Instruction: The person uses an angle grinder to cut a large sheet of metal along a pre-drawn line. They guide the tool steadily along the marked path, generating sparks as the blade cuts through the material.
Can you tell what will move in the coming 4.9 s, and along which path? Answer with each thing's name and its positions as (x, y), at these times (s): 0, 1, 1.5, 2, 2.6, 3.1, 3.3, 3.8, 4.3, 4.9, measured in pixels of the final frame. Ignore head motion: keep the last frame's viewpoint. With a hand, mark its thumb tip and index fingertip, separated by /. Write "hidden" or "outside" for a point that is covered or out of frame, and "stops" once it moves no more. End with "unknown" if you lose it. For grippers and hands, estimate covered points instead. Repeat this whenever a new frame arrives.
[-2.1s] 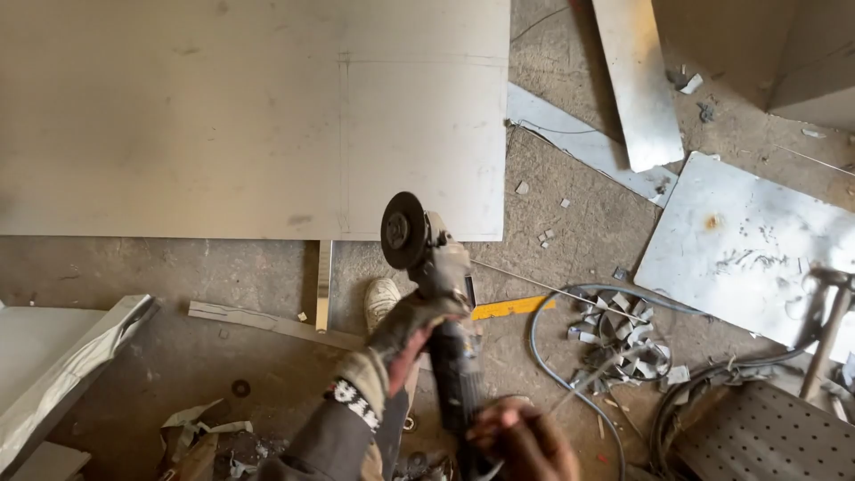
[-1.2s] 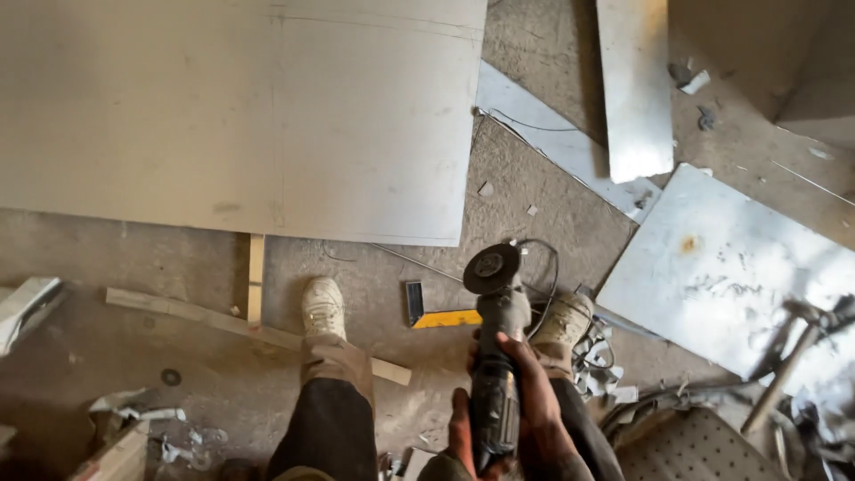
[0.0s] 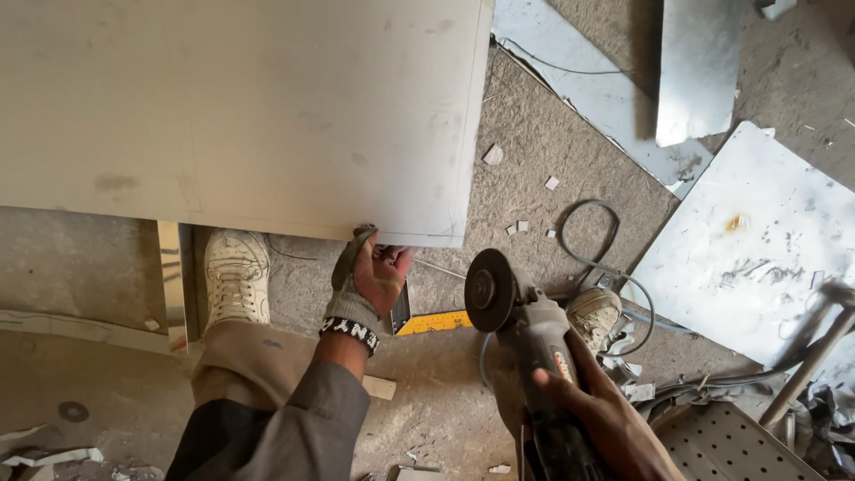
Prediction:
angle grinder: (541, 363) (519, 350) (515, 339) (511, 338) (520, 334) (524, 342) (524, 345) (617, 324) (601, 236) (573, 222)
left hand: (369, 240)/(397, 246) (379, 233)/(386, 228) (382, 229)/(392, 225) (393, 237)/(397, 225) (427, 253)/(403, 225) (417, 253)/(405, 231) (410, 247)/(408, 227) (430, 251)/(409, 230) (367, 228)/(363, 221) (370, 234)/(351, 216)
right hand: (549, 337)/(538, 330) (504, 343)/(518, 291) (501, 333)/(516, 288) (500, 327)/(506, 294) (492, 333)/(510, 280) (488, 346)/(514, 280) (490, 354)/(516, 285) (595, 337)/(606, 249) (505, 249)/(477, 224) (550, 255)/(504, 181)

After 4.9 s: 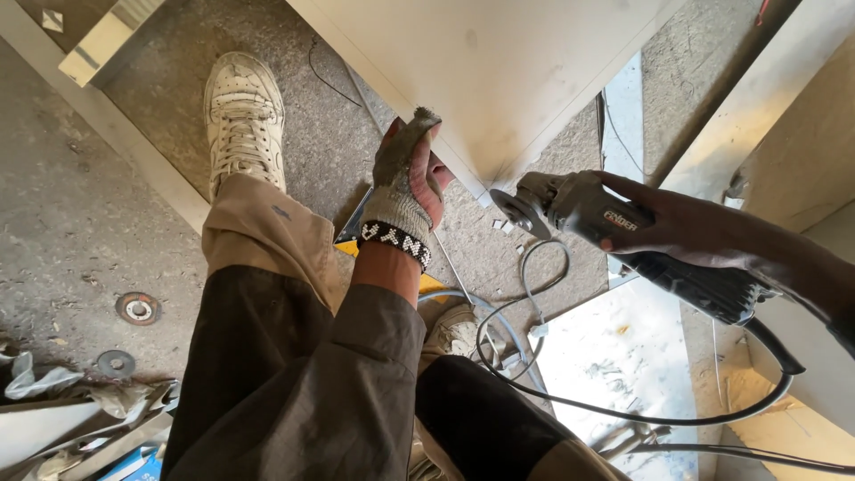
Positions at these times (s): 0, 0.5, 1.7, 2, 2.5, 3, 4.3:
angle grinder: (628, 238) (624, 235) (618, 235) (614, 238) (608, 233) (607, 236) (531, 309)
left hand: (438, 150)/(432, 124) (422, 135)/(420, 116) (422, 132)/(427, 118) (423, 134)/(425, 118) (420, 131)/(426, 118) (428, 131)/(426, 118) (456, 158)/(463, 155)
right hand: (605, 249)/(584, 184) (604, 246)/(578, 183) (592, 247)/(587, 217) (583, 248)/(559, 193) (581, 245)/(566, 184) (585, 244)/(575, 176) (537, 315)/(541, 293)

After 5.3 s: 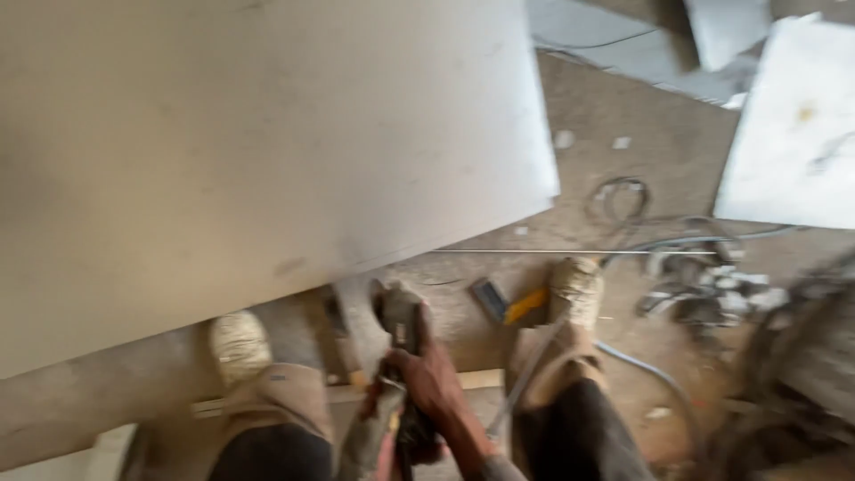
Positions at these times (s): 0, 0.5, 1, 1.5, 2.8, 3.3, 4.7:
angle grinder: (406, 358) (399, 323) (404, 317) (405, 318) (397, 316) (397, 316) (384, 311)
left hand: (387, 384)/(392, 369) (387, 349)/(378, 332) (392, 352)/(382, 328) (376, 350)/(387, 326) (386, 346)/(380, 329) (387, 353)/(375, 327) (377, 353)/(372, 338)
right hand: (386, 354)/(421, 297) (387, 315)/(427, 274) (391, 309)/(431, 268) (391, 307)/(431, 268) (380, 310)/(414, 265) (380, 311)/(419, 268) (369, 309)/(406, 267)

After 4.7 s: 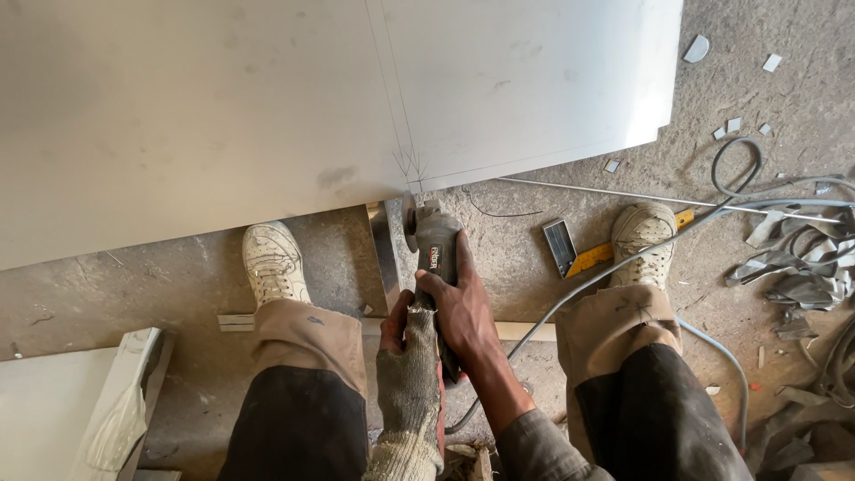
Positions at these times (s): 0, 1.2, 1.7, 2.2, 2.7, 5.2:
left hand: (422, 324)/(414, 305) (405, 312)/(413, 299) (416, 319)/(400, 295) (400, 316)/(404, 290) (421, 315)/(402, 285) unknown
right hand: (425, 275)/(465, 231) (427, 280)/(458, 230) (423, 275)/(461, 227) (413, 274)/(454, 221) (411, 275)/(450, 220) (470, 268)/(479, 245)

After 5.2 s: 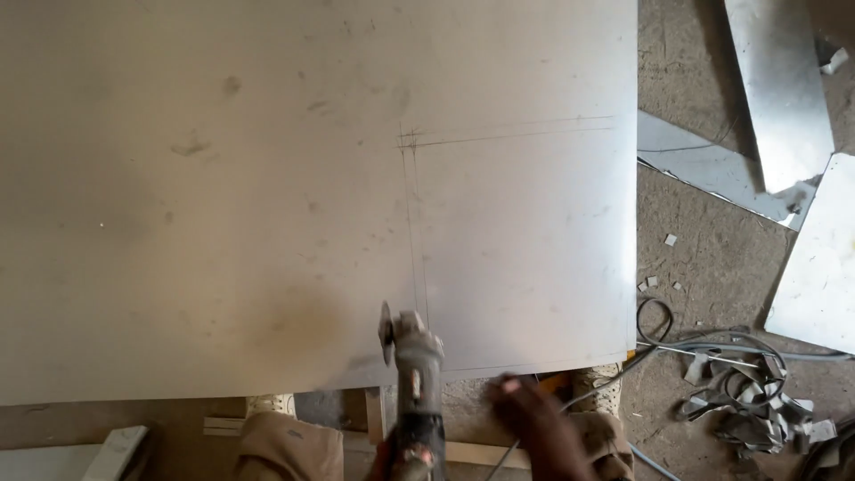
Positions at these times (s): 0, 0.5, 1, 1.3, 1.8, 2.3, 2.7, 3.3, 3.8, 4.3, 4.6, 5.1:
angle grinder: hidden (465, 445) (424, 431) (422, 420) (415, 412) (413, 403) (413, 406) (410, 393) (413, 391) (414, 382) (412, 384) (413, 374)
right hand: (492, 411)/(498, 387) (451, 433)/(489, 395) (419, 428)/(456, 382) (412, 415)/(444, 378) (403, 414)/(436, 371) (400, 399)/(435, 357) (403, 402)/(438, 362) (400, 399)/(433, 357) (399, 392)/(436, 348) (403, 386)/(437, 342) (401, 381)/(434, 338) (403, 378)/(436, 335)

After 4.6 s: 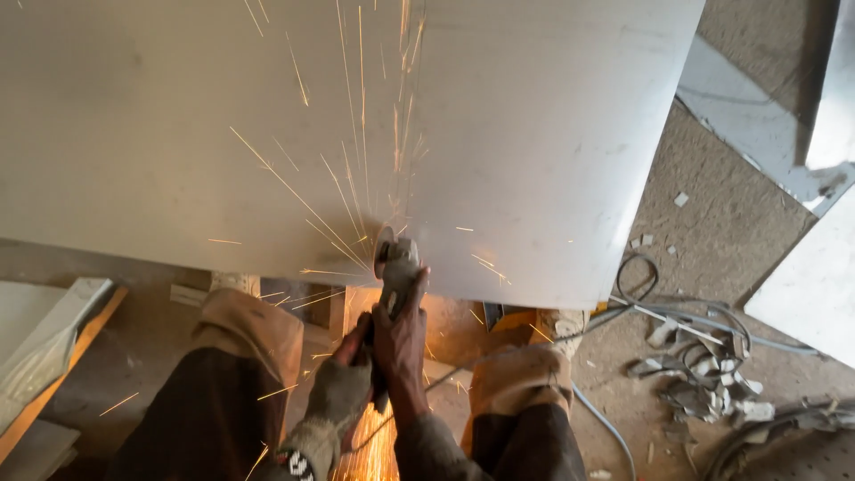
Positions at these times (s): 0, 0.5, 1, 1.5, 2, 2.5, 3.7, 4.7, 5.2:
angle grinder: (394, 307) (397, 298) (399, 288) (399, 287) (399, 275) (399, 271) (395, 258) (399, 246) (404, 246)
left hand: (368, 328)/(376, 309) (373, 332)/(375, 308) (374, 331)/(374, 302) (375, 323)/(373, 297) (374, 315)/(373, 286) (371, 318)/(373, 284) (376, 297)/(371, 261) (389, 288)/(382, 249) (386, 289)/(383, 250)
right hand: (382, 302)/(428, 263) (385, 300)/(431, 260) (385, 292)/(433, 254) (385, 287)/(433, 248) (382, 279)/(433, 238) (384, 274)/(433, 234) (376, 261)/(433, 224) (381, 248)/(437, 212) (385, 247)/(440, 211)

